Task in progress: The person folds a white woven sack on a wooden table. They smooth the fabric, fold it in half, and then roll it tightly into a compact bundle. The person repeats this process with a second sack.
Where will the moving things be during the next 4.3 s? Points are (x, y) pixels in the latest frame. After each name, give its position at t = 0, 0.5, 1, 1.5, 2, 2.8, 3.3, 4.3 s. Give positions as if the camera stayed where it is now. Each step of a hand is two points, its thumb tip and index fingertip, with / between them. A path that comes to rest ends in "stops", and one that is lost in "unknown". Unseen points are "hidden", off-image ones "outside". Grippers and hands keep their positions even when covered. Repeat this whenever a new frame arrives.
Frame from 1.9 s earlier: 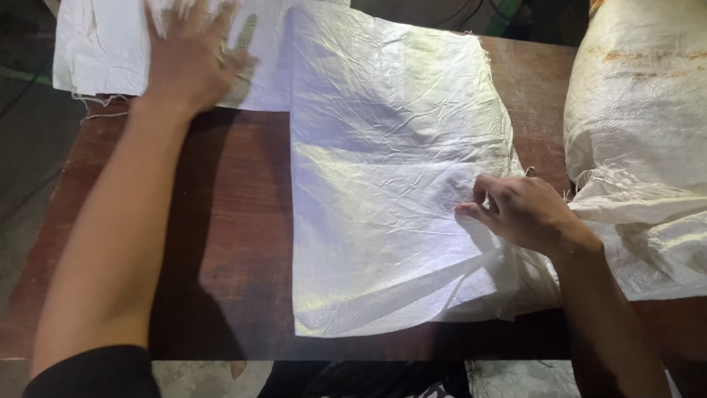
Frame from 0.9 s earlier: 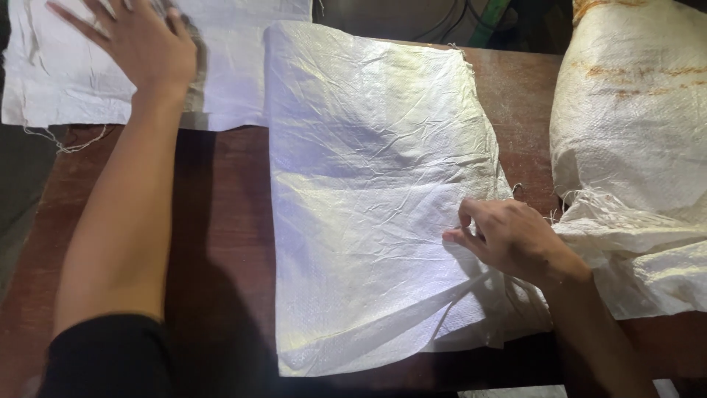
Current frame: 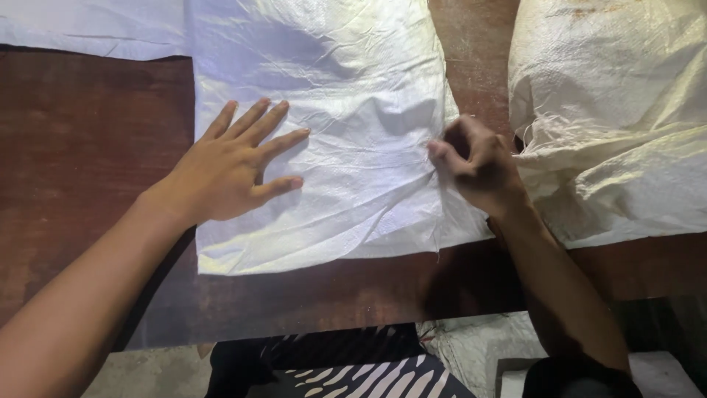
white woven sack: (326, 97) (319, 92) (316, 86) (318, 86) (326, 87) (328, 85) (325, 83) (336, 89)
left hand: (300, 183)/(305, 128) (295, 171)/(294, 114) (293, 163)/(289, 106) (291, 163)/(288, 105) (293, 162)/(290, 104) (338, 248)/(350, 186) (322, 217)/(345, 196) (331, 231)/(337, 170)
right hand: (434, 144)/(446, 148) (460, 139)/(456, 120) (437, 185)/(436, 125) (447, 204)/(435, 126) (466, 221)/(451, 134) (446, 216)/(428, 163) (430, 238)/(430, 162) (458, 256)/(429, 209)

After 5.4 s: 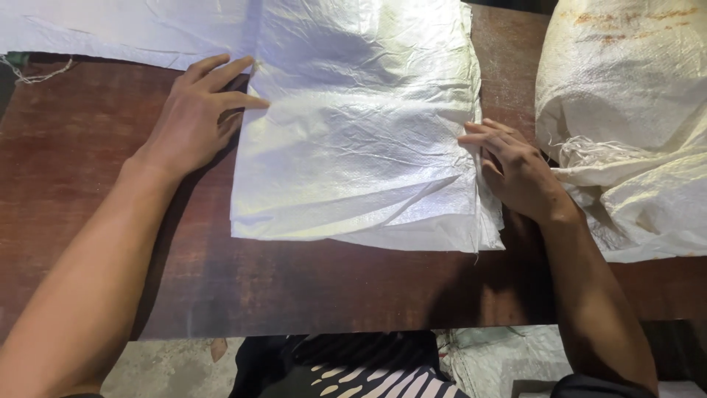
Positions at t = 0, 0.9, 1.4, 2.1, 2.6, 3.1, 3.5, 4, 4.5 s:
white woven sack: (362, 105) (382, 60) (371, 87) (371, 88) (365, 77) (379, 79) (391, 81) (387, 79) (386, 74)
left hand: (242, 116)/(263, 103) (230, 65)/(228, 98) (251, 93)/(237, 100) (254, 113)/(228, 89) (319, 178)/(314, 157) (272, 118)/(271, 104) (301, 143)/(307, 113) (287, 128)/(299, 108) (301, 135)/(305, 118)
right hand: (481, 163)/(461, 142) (487, 130)/(497, 155) (476, 133)/(503, 102) (445, 145)/(474, 105) (466, 140)/(477, 99) (399, 220)/(393, 174) (432, 207)/(425, 162) (436, 195)/(432, 165) (444, 185)/(434, 168)

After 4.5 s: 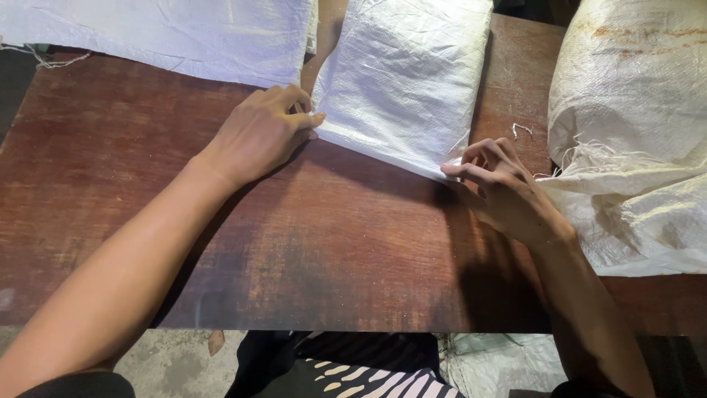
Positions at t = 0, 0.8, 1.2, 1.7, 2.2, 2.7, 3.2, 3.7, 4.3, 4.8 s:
left hand: (316, 135)/(320, 119) (320, 131)/(320, 119) (313, 134)/(320, 120) (317, 139)/(316, 130) (318, 135)/(325, 112) (320, 131)/(327, 121) (346, 169)/(353, 139) (343, 163)/(344, 155) (344, 156)/(338, 150) (333, 154)/(333, 148)
right hand: (454, 190)/(445, 173) (447, 193)/(447, 176) (456, 171)/(453, 161) (453, 179)/(454, 175) (466, 161)/(465, 148) (455, 176)/(450, 157) (447, 167)/(445, 163) (424, 191)/(429, 175) (432, 192)/(431, 186) (439, 178)/(434, 174)

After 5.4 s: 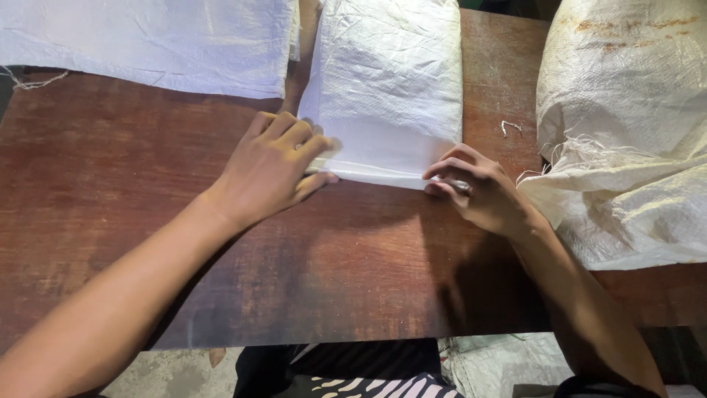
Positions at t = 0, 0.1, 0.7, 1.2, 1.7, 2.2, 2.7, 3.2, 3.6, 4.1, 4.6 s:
left hand: (337, 182)/(331, 148) (339, 186)/(341, 155) (349, 177)/(347, 172) (351, 175)/(345, 173) (347, 168)/(344, 162) (341, 167)/(340, 163) (340, 171)/(333, 166) (337, 172)/(332, 167) (338, 166)/(333, 163) stops
right hand: (433, 185)/(426, 179) (430, 196)/(425, 182) (429, 200)/(419, 189) (445, 206)/(434, 195) (449, 203)/(453, 196) (461, 200)/(450, 190) (455, 199)/(449, 191) (444, 212)/(447, 200) (446, 193)/(441, 186) (438, 196)/(435, 186) (441, 199)/(430, 191)

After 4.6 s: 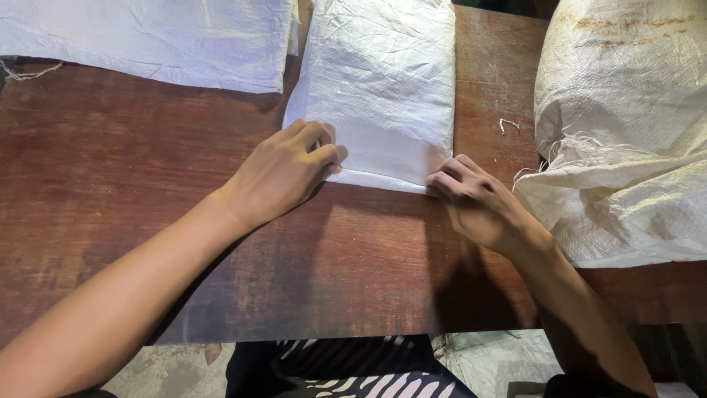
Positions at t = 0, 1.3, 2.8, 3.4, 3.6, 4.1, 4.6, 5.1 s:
white woven sack: (377, 88) (377, 88) (381, 85) (381, 76) (385, 80) (387, 81) (384, 79) (383, 75)
left hand: (336, 164)/(333, 159) (327, 174)/(324, 165) (311, 155)/(312, 147) (302, 154)/(304, 145) (301, 149)/(298, 141) (308, 141)/(302, 135) (308, 150)/(298, 136) (304, 130)/(292, 126)
right hand: (437, 197)/(426, 189) (418, 192)/(416, 191) (427, 193)/(419, 178) (439, 177)/(430, 169) (439, 173)/(434, 172) (439, 171)/(443, 169) (450, 188)/(441, 173) (454, 159)/(452, 154)

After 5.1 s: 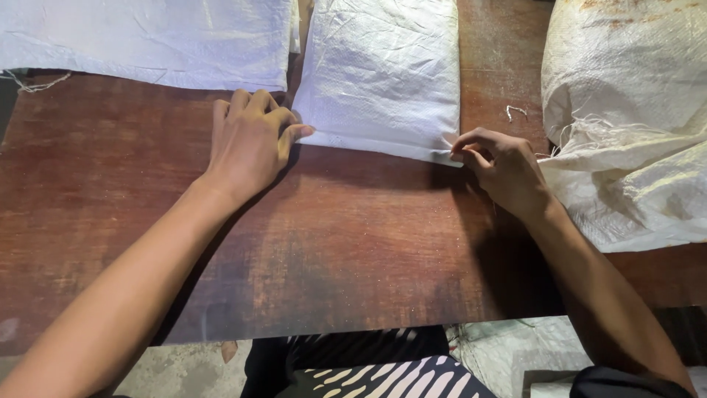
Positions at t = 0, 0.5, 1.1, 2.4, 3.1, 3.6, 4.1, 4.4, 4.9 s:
left hand: (306, 131)/(294, 128) (309, 121)/(300, 116) (296, 136)/(300, 132) (300, 121)/(291, 130) (311, 135)/(301, 121) (310, 130)/(296, 127) (311, 120)/(284, 131) (313, 123)/(299, 108) (302, 133)/(300, 119)
right hand: (457, 153)/(455, 149) (453, 160)/(450, 149) (467, 158)/(457, 146) (470, 146)/(458, 134) (456, 151)/(452, 139) (456, 146)/(455, 139) (455, 154)/(449, 138) (462, 152)/(447, 141) (456, 142)/(454, 142)

